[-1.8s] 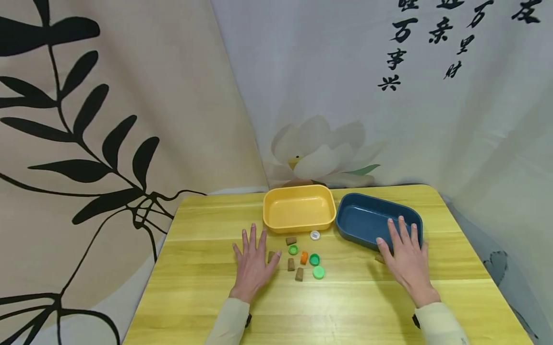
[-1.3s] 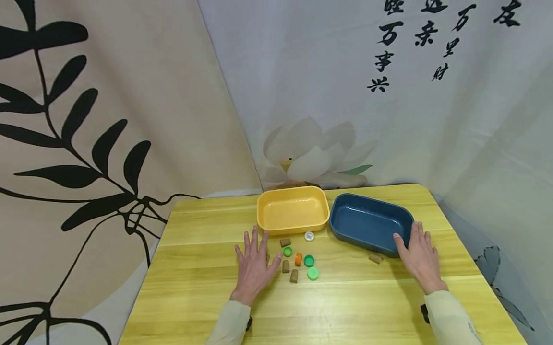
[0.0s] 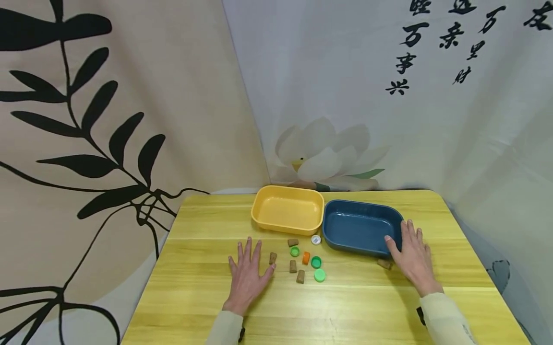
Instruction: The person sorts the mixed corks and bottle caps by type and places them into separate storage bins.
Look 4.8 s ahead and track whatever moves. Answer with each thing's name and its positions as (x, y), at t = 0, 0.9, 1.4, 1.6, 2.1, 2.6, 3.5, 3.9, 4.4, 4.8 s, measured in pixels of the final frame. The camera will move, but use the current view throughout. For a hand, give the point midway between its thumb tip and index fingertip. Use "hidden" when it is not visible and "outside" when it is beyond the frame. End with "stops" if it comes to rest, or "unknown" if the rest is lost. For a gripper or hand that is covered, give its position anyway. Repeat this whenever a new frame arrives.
brown cork: (273, 258) (274, 259) (294, 252) (310, 245) (344, 232) (348, 230) (343, 235) stops
left hand: (262, 253) (269, 259) (291, 251) (306, 244) (338, 232) (343, 228) (310, 238) (300, 252) (300, 272) (299, 277)

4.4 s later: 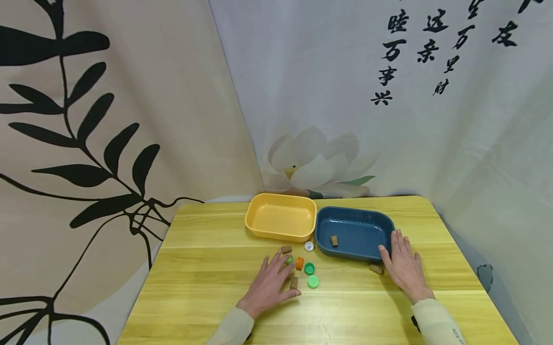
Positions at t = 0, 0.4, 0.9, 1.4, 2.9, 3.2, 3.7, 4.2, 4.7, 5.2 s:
brown cork: (294, 283) (294, 283) (299, 281) (317, 269) (353, 242) stops
left hand: (292, 278) (292, 283) (296, 281) (313, 268) (352, 236) (339, 232) (311, 238) (303, 256) (311, 277) (313, 279)

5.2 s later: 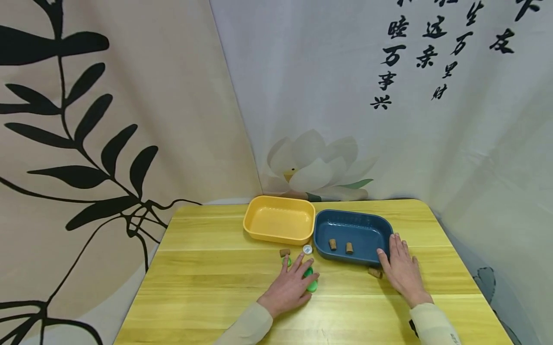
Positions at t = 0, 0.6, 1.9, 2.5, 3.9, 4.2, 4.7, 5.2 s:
light green bottle cap: (312, 286) (309, 286) (281, 223) (286, 226) (283, 233) stops
left hand: (311, 284) (305, 285) (278, 223) (281, 219) (243, 233) stops

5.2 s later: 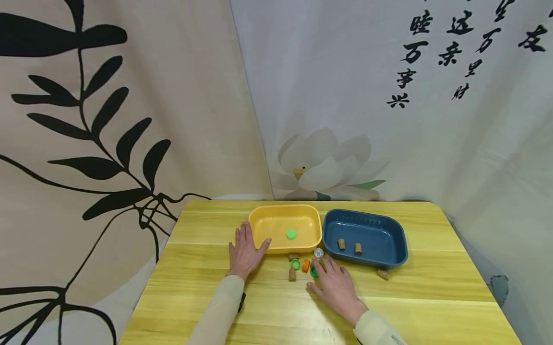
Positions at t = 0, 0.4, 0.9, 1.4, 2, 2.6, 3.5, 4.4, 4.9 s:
dark green bottle cap: (314, 272) (315, 275) (321, 277) (318, 262) (305, 235) stops
right hand: (305, 271) (309, 274) (315, 276) (311, 261) (298, 234) (296, 231) (300, 258) (297, 268) (299, 270)

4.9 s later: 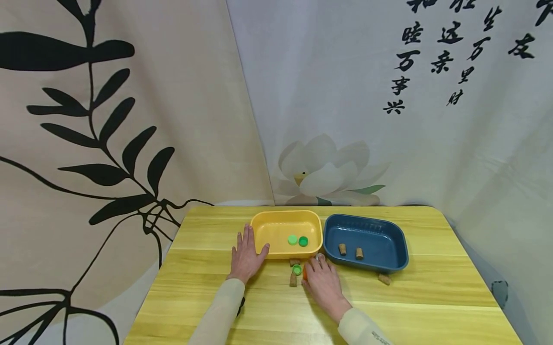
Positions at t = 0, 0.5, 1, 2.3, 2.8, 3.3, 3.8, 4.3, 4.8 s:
orange bottle cap: (305, 273) (306, 278) (311, 271) (294, 243) (291, 243) (293, 246) stops
right hand: (299, 274) (301, 277) (304, 270) (287, 244) (284, 242) (289, 240) (299, 262) (307, 272) (305, 269)

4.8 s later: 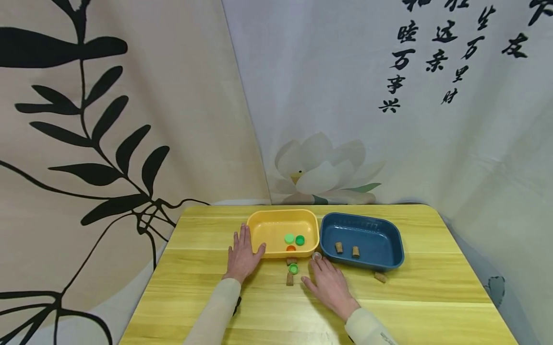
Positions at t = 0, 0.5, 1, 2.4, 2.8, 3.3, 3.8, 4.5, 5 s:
white bottle cap: (316, 256) (315, 268) hidden (310, 281) (306, 274) (292, 255) (279, 243) (276, 249) (276, 249)
right hand: (302, 268) (301, 275) (302, 277) (305, 280) (299, 272) (285, 254) (273, 242) (276, 237) (300, 245)

